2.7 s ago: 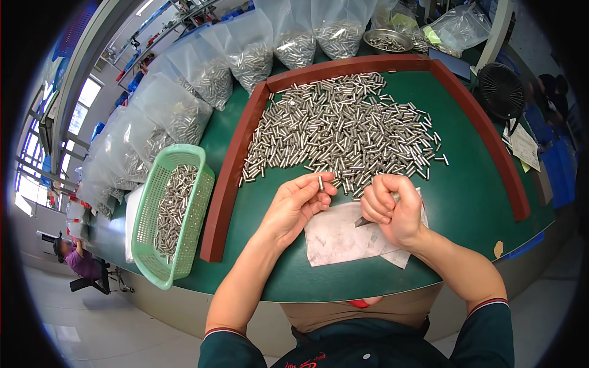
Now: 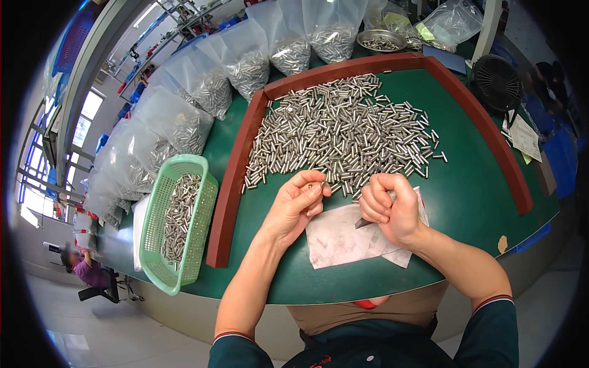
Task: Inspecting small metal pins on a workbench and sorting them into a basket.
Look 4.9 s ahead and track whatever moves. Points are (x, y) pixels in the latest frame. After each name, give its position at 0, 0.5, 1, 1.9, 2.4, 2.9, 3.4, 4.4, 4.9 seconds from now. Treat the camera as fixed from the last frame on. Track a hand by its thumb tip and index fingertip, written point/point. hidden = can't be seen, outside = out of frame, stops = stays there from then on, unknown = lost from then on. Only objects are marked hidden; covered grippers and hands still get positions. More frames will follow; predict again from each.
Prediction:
small steel pin: (323, 185) (324, 188) (344, 221) (344, 222) (342, 223) (312, 193) hidden hidden hidden
left hand: (315, 185)/(320, 179) (318, 185)/(327, 184) (342, 226)/(334, 223) (340, 228)/(332, 225) (342, 226)/(333, 226) (305, 186)/(317, 190) (323, 194)/(318, 187) (312, 190)/(310, 191) (306, 181)/(316, 182)

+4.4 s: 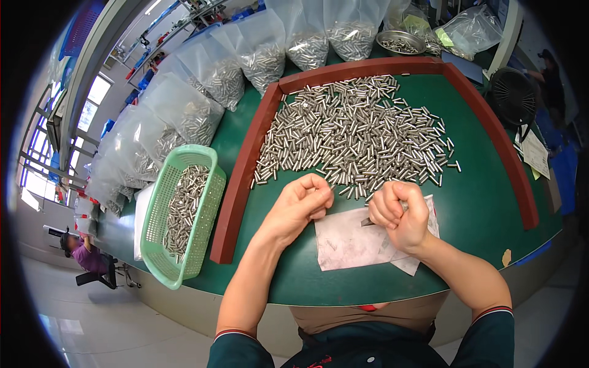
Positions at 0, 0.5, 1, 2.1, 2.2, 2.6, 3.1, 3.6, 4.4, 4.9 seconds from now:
small steel pin: hidden hidden hidden hidden hidden hidden (330, 185) (329, 187) (352, 223) (353, 223)
left hand: (325, 191)/(323, 192) (319, 181)/(329, 183) (314, 179)/(321, 192) (323, 184)/(332, 183) (323, 185)/(331, 184) (329, 187)/(328, 193) (327, 189)/(327, 188) (323, 184)/(331, 183) (348, 226)/(340, 223) (346, 226)/(341, 225)

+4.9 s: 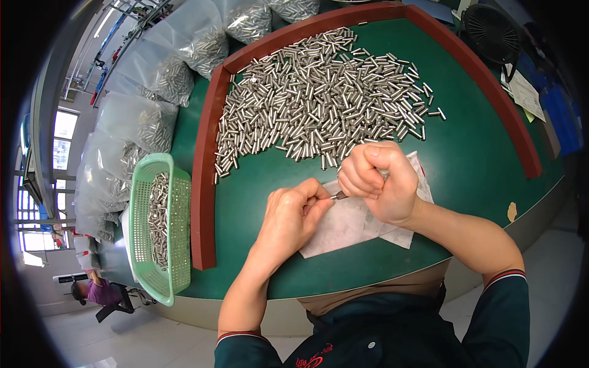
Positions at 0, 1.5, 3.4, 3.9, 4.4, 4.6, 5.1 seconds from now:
small steel pin: (331, 197) (274, 162) hidden hidden hidden hidden hidden
left hand: (324, 202)/(319, 202) (264, 157)/(277, 156) (280, 151)/(282, 156) (275, 162)/(281, 167) (281, 163)/(293, 161) (281, 160)/(296, 158) (281, 149)/(277, 159)

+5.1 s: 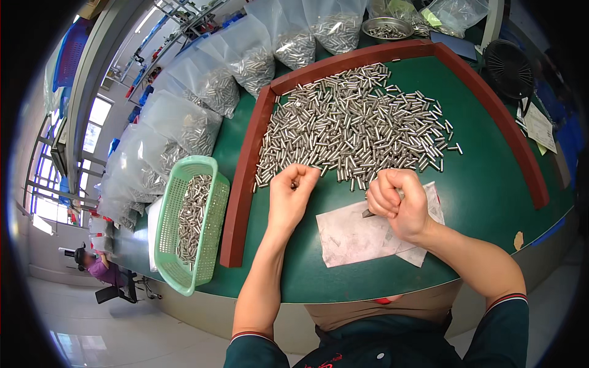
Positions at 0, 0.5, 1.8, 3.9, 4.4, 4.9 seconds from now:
left hand: (317, 170)/(312, 178) (313, 174)/(313, 179) (303, 169)/(315, 184) (321, 176)/(316, 180) (308, 183)/(308, 175) (321, 186)/(313, 182)

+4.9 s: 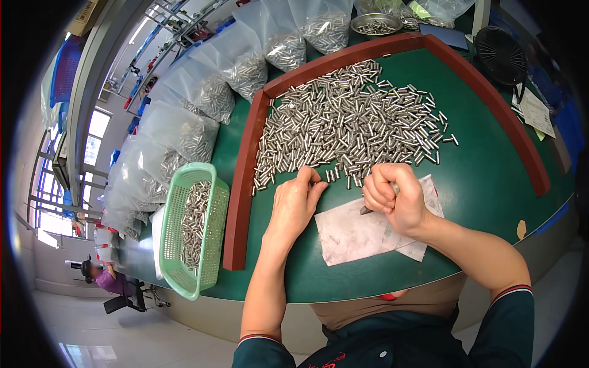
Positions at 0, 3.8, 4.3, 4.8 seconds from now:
left hand: (319, 185)/(310, 182) (308, 184)/(304, 179) (300, 179)/(304, 176) (308, 179)/(317, 178)

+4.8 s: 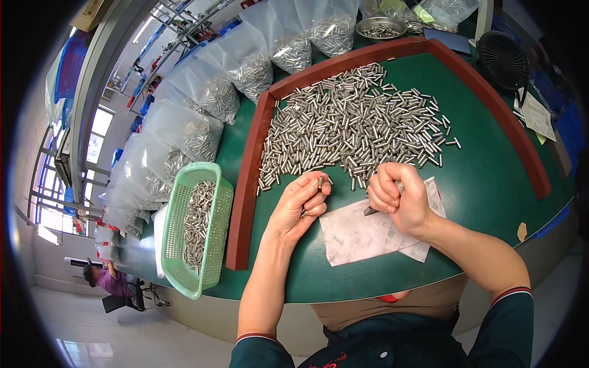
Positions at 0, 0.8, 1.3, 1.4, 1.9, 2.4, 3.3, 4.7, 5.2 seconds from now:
small steel pin: (320, 183) (355, 221) (358, 221) (358, 221) (358, 221) (347, 211) (326, 191) hidden hidden
left hand: (314, 179)/(322, 178) (352, 225)/(344, 221) (353, 225)/(346, 225) (353, 225)/(346, 225) (354, 225)/(344, 226) (353, 223)/(341, 225) (318, 186)/(326, 186) (316, 183)/(316, 179) (329, 183)/(330, 181)
right hand: (385, 167)/(398, 194) (391, 173)/(402, 202) (386, 181)/(398, 209) (387, 181)/(398, 209) (382, 185)/(395, 212) (365, 211)/(369, 229) (382, 189)/(398, 215) (386, 181)/(400, 210) (384, 187)/(400, 211)

